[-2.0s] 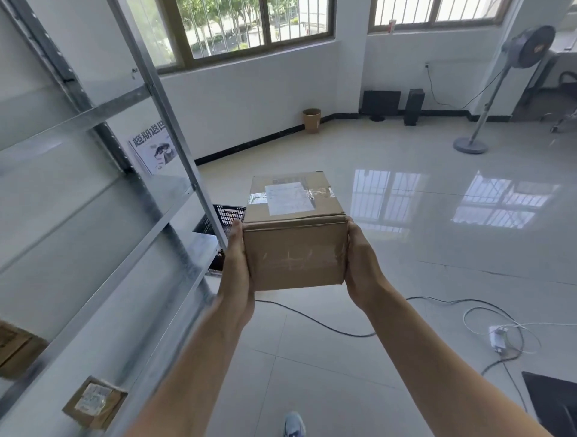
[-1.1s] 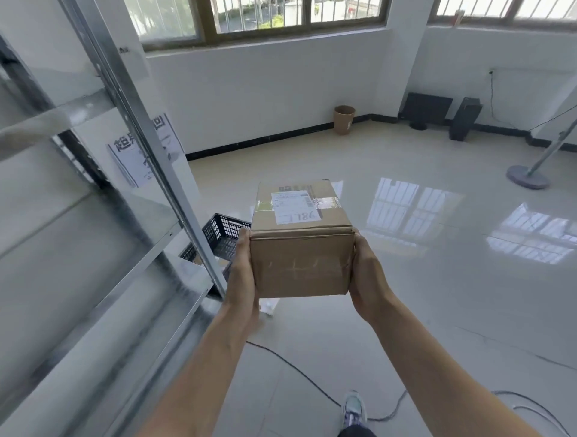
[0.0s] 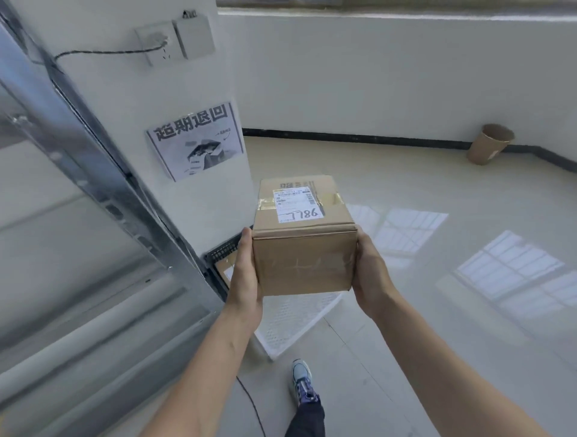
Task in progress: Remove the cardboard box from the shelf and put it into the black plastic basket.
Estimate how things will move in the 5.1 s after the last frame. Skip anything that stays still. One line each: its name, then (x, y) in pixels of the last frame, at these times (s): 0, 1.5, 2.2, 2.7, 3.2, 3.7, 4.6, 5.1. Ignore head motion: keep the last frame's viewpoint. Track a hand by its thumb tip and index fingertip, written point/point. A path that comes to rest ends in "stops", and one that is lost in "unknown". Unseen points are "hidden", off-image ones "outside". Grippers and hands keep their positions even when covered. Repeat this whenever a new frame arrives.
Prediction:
cardboard box marked 7786: (303, 234) (260, 197) (259, 237) (259, 247) (257, 250) (257, 250) (266, 241) (266, 241)
left hand: (250, 228)/(283, 225) (264, 222)/(257, 218) (262, 256)/(256, 252) (259, 264)/(250, 260) (259, 267)/(252, 265) (260, 266)/(252, 266) (213, 156)/(190, 152) (193, 97)/(141, 91)
right hand: (354, 229)/(325, 227) (279, 207)/(271, 202) (274, 246)/(269, 240) (273, 255)/(268, 252) (274, 259)/(266, 253) (272, 256)/(269, 250) (214, 139)/(204, 127) (191, 64)/(162, 42)

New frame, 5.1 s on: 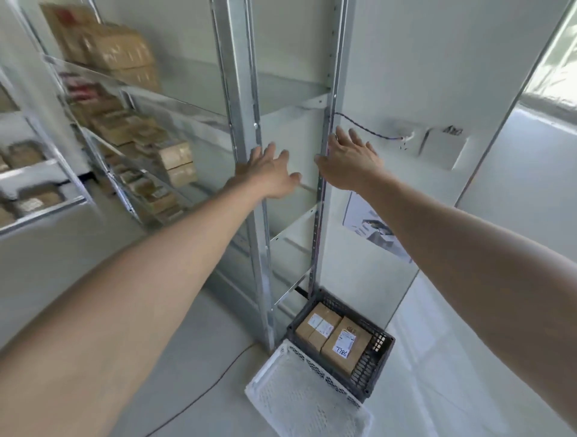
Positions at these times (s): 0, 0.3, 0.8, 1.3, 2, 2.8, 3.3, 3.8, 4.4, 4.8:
left hand: (298, 171)/(284, 148) (207, 162)/(191, 141) outside outside outside outside outside outside outside (0, 54)/(8, 46)
right hand: (320, 153)/(333, 133) (214, 147)/(231, 122) outside outside outside outside outside outside outside (10, 53)/(27, 47)

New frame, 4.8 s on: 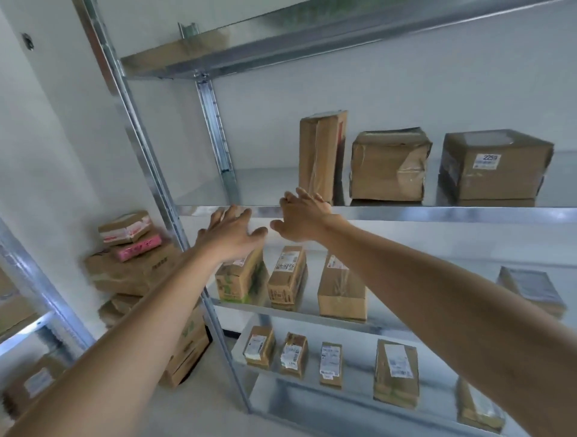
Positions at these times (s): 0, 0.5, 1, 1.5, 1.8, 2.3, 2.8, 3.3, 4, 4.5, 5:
tall narrow cardboard box with red patch: (323, 157) (323, 157) (323, 157) (323, 157) (326, 160) (323, 161) (304, 166) (306, 164) (453, 184) outside hidden
left hand: (266, 226)/(248, 205) (302, 182)/(287, 169) (287, 152)/(291, 156) (289, 143)/(303, 155) (287, 141)/(308, 153) (289, 149)/(317, 160) (267, 162)/(297, 169) (264, 165)/(292, 169) (391, 193)/(435, 207) outside outside
right hand: (272, 220)/(282, 197) (309, 194)/(322, 179) (328, 157)/(332, 167) (347, 153)/(345, 165) (345, 150)/(321, 158) (336, 153)/(317, 159) (316, 163)/(296, 168) (318, 166)/(308, 166) (480, 207)/(455, 200) outside unknown

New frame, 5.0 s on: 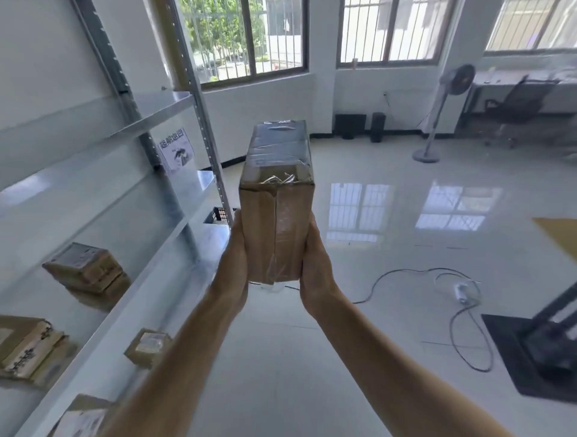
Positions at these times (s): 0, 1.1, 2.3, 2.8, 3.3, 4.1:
tall narrow cardboard box with red patch: (276, 201) (313, 158) (318, 117) (297, 107) (286, 103) (263, 107)
left hand: (243, 218)/(265, 217) (292, 164)/(313, 162) (306, 117)/(316, 121) (285, 110)/(293, 110) (277, 107)/(285, 106) (258, 112)/(262, 116)
right hand: (307, 214)/(294, 206) (329, 167)/(318, 168) (329, 120)/(315, 125) (306, 110)/(295, 114) (294, 106)/(284, 108) (269, 110)/(263, 112)

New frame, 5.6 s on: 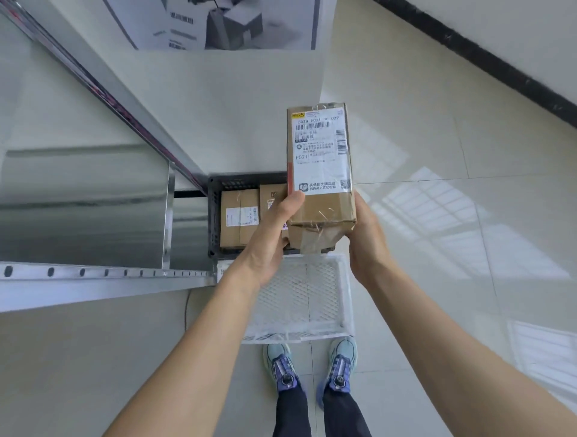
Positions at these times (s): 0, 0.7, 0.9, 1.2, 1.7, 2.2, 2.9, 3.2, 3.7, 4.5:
tall narrow cardboard box with red patch: (320, 171) (318, 194) (315, 201) (315, 198) (313, 199) (312, 202) (313, 204) (313, 204) (313, 204) hidden
left hand: (311, 189)/(314, 184) (310, 209)/(310, 199) (310, 215)/(310, 206) (311, 211)/(310, 204) (309, 218)/(305, 208) (303, 235)/(303, 219) (271, 209)/(263, 192) (220, 154)/(204, 129) unknown
right hand: (343, 199)/(321, 190) (322, 203)/(317, 201) (319, 209)/(314, 204) (322, 212)/(316, 209) (316, 218)/(318, 204) (313, 230)/(315, 210) (301, 199)/(308, 186) (273, 130)/(286, 104) unknown

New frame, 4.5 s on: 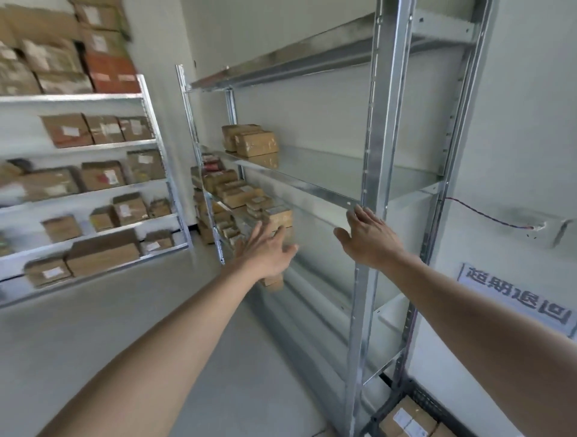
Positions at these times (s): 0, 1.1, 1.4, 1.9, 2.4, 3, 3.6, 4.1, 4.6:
left hand: (296, 241)/(282, 223) (118, 248)/(106, 238) (131, 220)/(117, 211) (131, 201)/(122, 196) (128, 181)/(123, 177) (151, 165)/(147, 161) (174, 159)/(173, 154) (184, 149)/(188, 145) (198, 136)/(203, 133)
right hand: (337, 227)/(348, 212) (153, 219)/(166, 208) (160, 199)/(171, 191) (153, 188)/(163, 181) (142, 172)/(152, 165) (159, 159)/(167, 153) (180, 154)/(189, 149) (190, 147)/(201, 143) (203, 138)/(213, 134)

